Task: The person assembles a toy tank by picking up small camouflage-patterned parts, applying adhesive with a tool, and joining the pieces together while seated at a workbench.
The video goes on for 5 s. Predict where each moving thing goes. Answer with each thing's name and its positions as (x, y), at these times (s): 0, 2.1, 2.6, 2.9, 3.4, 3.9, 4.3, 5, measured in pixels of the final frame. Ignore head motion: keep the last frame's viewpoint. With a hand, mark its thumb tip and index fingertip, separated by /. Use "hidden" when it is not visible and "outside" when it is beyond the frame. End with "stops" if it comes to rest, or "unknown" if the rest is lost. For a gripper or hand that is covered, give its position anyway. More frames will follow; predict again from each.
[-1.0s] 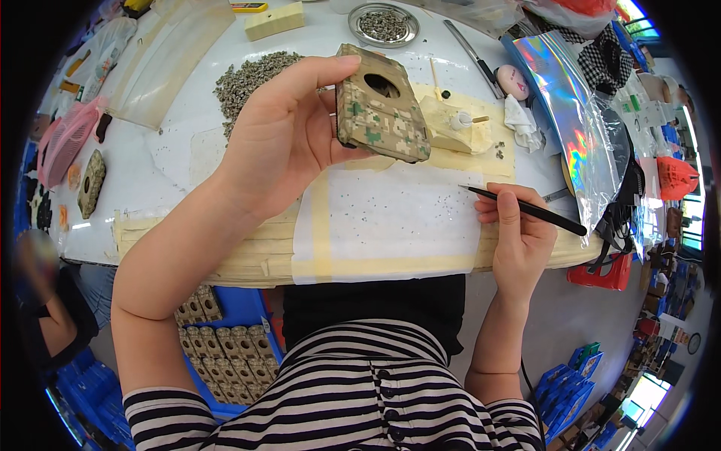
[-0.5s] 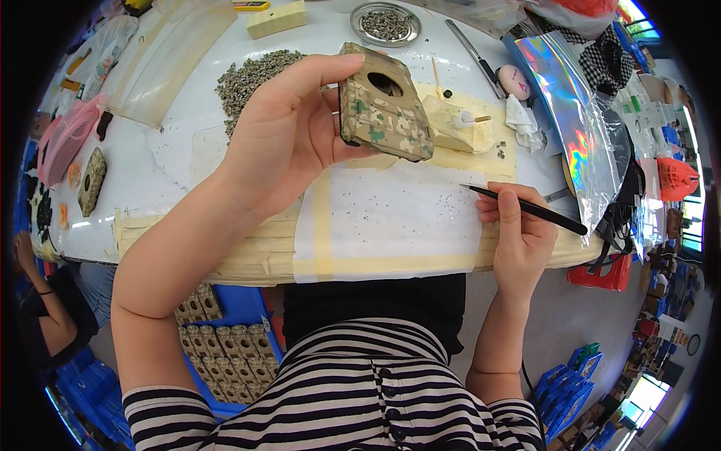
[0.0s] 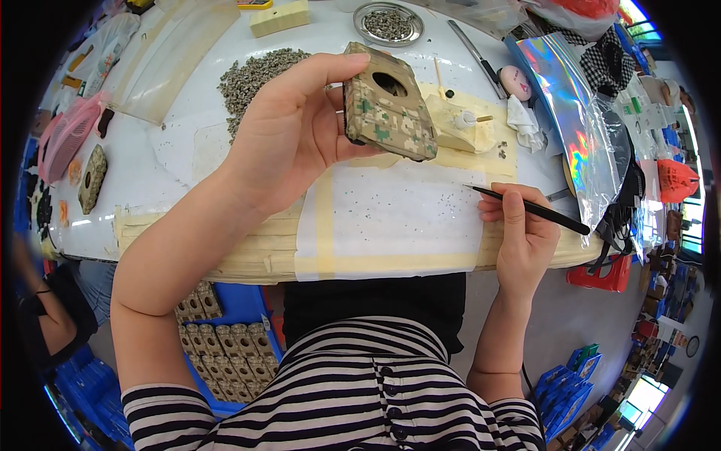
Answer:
black tweezers: (531, 207) (539, 145) (534, 143) (534, 143) (533, 141) (530, 142) (531, 143) (563, 143)
left hand: (348, 53)/(394, 70) (369, 60)/(412, 84) stops
right hand: (510, 191)/(497, 187) (483, 131)/(460, 104) (486, 126)/(462, 106) (485, 128)/(464, 105) (485, 131)/(463, 105) (480, 133)/(460, 105) (481, 132)/(461, 105) (579, 142)/(525, 89)

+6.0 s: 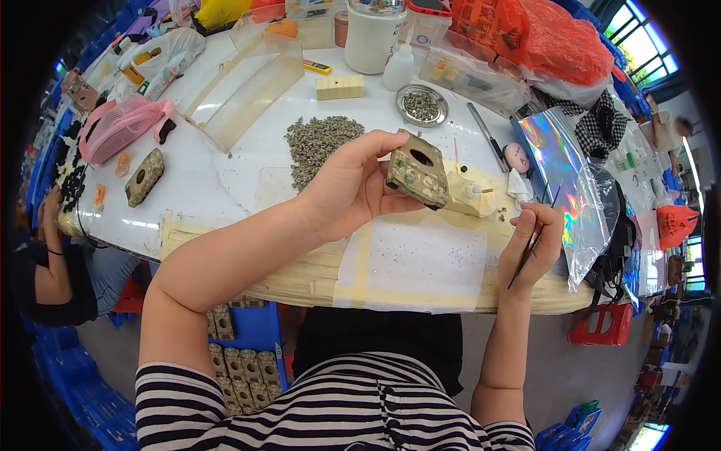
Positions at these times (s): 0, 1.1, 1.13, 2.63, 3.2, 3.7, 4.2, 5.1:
camouflage toy tank hull: (418, 170) (423, 178) (424, 179) (420, 176) (408, 170) stops
black tweezers: (533, 240) (538, 223) (536, 221) (511, 223) (522, 278) (493, 309) (488, 308) (495, 307)
left hand: (398, 134)/(429, 152) (403, 140)/(434, 160) (404, 141)/(435, 160) (400, 136)/(432, 155) (387, 130)/(422, 148) (382, 130)/(416, 146) unknown
right hand: (527, 207)/(525, 210) (516, 189)/(514, 182) (512, 186)/(509, 181) (494, 188)/(503, 186) (501, 269)/(509, 251) (471, 288)/(482, 274) stops

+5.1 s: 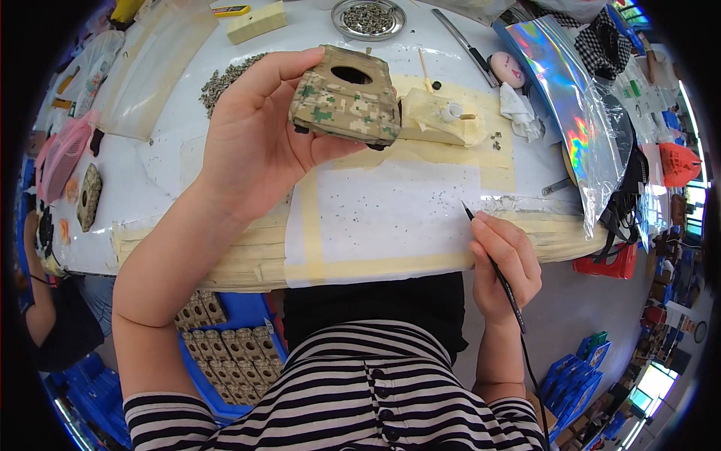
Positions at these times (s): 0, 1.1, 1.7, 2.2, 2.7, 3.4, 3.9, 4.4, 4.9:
camouflage toy tank hull: (347, 97) (362, 102) (360, 107) (360, 108) (360, 108) (360, 107) (367, 101) stops
black tweezers: (497, 267) (505, 106) (497, 100) (498, 102) (497, 101) (501, 106) (506, 184) (509, 184) (513, 183)
left hand: (301, 53)/(364, 67) (324, 48)/(384, 63) (329, 52)/(385, 67) (332, 52)/(385, 68) (329, 53)/(386, 67) (329, 52)/(383, 66) (327, 51)/(389, 69) (325, 49)/(392, 68) unknown
right hand: (467, 239)/(477, 224) (492, 91)/(442, 92) (478, 81)/(433, 89) (480, 84)/(436, 90) (479, 83)/(431, 88) (476, 93)/(439, 85) (420, 153)/(429, 118) unknown

